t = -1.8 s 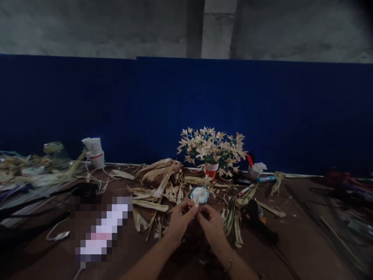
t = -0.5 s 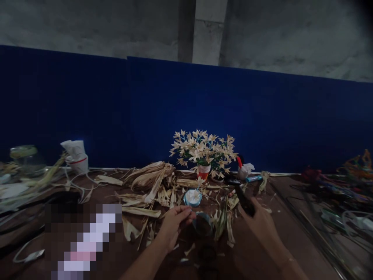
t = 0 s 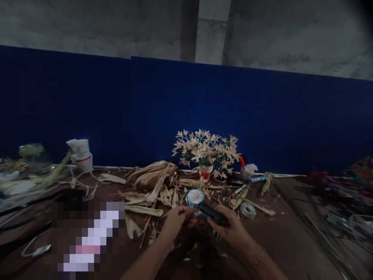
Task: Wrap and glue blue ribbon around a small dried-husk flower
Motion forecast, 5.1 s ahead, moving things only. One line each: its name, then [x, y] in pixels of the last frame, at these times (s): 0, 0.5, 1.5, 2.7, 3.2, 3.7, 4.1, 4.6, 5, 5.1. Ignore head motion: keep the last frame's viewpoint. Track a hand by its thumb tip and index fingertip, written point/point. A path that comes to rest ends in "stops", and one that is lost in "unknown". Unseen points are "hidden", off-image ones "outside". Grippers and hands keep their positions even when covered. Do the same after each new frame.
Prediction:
black hot glue gun: [213, 215] [212, 215] [213, 216] [213, 215] [213, 216] [213, 216] [213, 217] [213, 217] [214, 217] [218, 209]
right hand: [211, 219]/[213, 220] [210, 219]/[215, 225] [212, 219]/[216, 223] [213, 220]/[217, 224] [214, 220]/[218, 225] [214, 221]/[217, 226] [214, 222]/[216, 226] [213, 221]/[218, 227] [213, 222]/[215, 225] [219, 214]/[218, 213]

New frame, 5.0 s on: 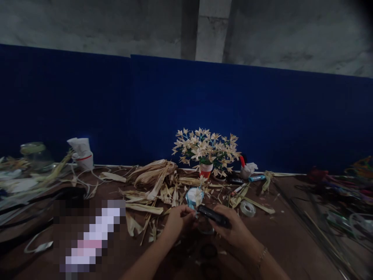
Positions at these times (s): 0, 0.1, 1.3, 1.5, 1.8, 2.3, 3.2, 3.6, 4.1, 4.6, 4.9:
black hot glue gun: [214, 215] [218, 207] [253, 218] stops
small dried-husk flower: [198, 201] [199, 205] [192, 198] [191, 200] [192, 204] [193, 212] [196, 201] stops
blue ribbon strip: [198, 213] [198, 213] [188, 201] [189, 204] [191, 204] [197, 213] stops
left hand: [197, 213]/[194, 217] [198, 217]/[195, 221] [186, 202]/[186, 203] [186, 201]/[186, 203] [186, 201]/[186, 204] [186, 202]/[186, 204] [192, 209]/[191, 212] stops
right hand: [213, 220]/[215, 223] [219, 213]/[218, 211] [192, 218]/[188, 214] [194, 220]/[190, 217] [196, 219]/[193, 218] [209, 226]/[201, 223] [197, 207]/[197, 213] [196, 208]/[197, 212] [197, 207]/[196, 212] [200, 204]/[201, 202] [198, 206]/[196, 210]

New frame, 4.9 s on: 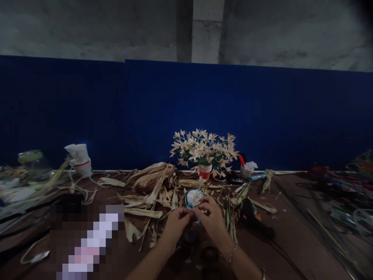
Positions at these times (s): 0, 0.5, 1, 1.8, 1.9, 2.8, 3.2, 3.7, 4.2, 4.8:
small dried-husk flower: [197, 201] [198, 203] [196, 205] [192, 207] [191, 207] [185, 206] [185, 207] [185, 206] stops
left hand: [193, 212]/[192, 215] [197, 215]/[194, 217] [192, 213]/[193, 205] [191, 210]/[189, 211] stops

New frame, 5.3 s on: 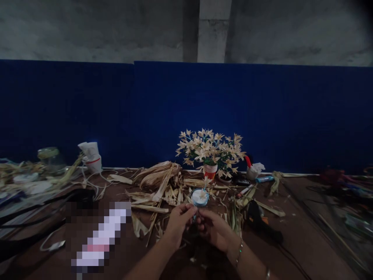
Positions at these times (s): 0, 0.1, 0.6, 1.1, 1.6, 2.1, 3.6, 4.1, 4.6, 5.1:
small dried-husk flower: [191, 204] [192, 204] [192, 202] [189, 203] [189, 202] [189, 204] [189, 203] [190, 202] [195, 210] [205, 197]
blue ribbon strip: [195, 215] [196, 217] [197, 215] [197, 216] [195, 216] [196, 218] [196, 217] [198, 217] [195, 205] [190, 208]
left hand: [196, 208]/[194, 214] [197, 209]/[194, 214] [196, 209]/[194, 210] [195, 208]/[194, 212] [195, 207]/[194, 212] [196, 208]/[195, 212] [197, 208]/[195, 211] [197, 209]/[196, 207] [197, 215]/[196, 220] [192, 206]/[189, 202]
right hand: [199, 211]/[197, 215] [200, 213]/[198, 216] [200, 211]/[202, 216] [201, 212]/[200, 216] [199, 209]/[199, 215] [200, 213]/[203, 216] [198, 211]/[202, 217] [201, 210]/[200, 214] [199, 214]/[197, 213] [204, 204]/[205, 208]

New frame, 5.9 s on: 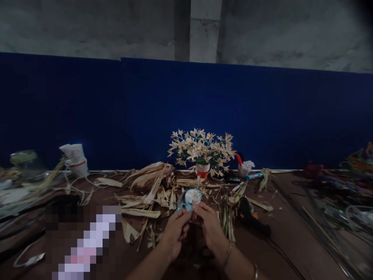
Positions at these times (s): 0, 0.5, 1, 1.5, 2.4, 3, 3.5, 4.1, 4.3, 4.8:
small dried-husk flower: [196, 200] [194, 204] [191, 219] [192, 218] [189, 216] [190, 219] stops
left hand: [193, 212]/[190, 217] [191, 212]/[187, 219] [190, 225]/[188, 228] [192, 218]/[188, 221] [187, 207]/[185, 213] [187, 217]/[187, 218] [190, 215]/[189, 216] [189, 216]/[188, 223] [188, 216]/[189, 220] [192, 215]/[189, 220]
right hand: [193, 208]/[195, 210] [193, 210]/[191, 200] [194, 222]/[193, 222] [196, 217]/[195, 218] [193, 208]/[196, 213] [192, 213]/[188, 214] [194, 210]/[192, 215] stops

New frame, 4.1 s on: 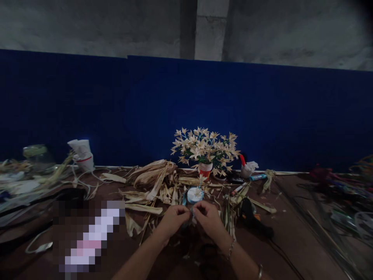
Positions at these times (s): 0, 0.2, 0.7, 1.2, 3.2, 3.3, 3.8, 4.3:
black hot glue gun: [252, 217] [252, 217] [252, 217] [252, 217] [251, 197] [246, 198] [210, 212] [207, 214]
blue ribbon strip: [188, 207] [187, 206] [189, 205] [189, 208] [198, 216] [199, 216] [196, 214] [195, 217]
right hand: [194, 209]/[193, 212] [193, 209]/[192, 213] [194, 209]/[194, 213] [193, 212]/[193, 214] [248, 206]/[250, 199] [240, 203]/[241, 200] [207, 216]/[208, 212] [206, 219]/[206, 216]

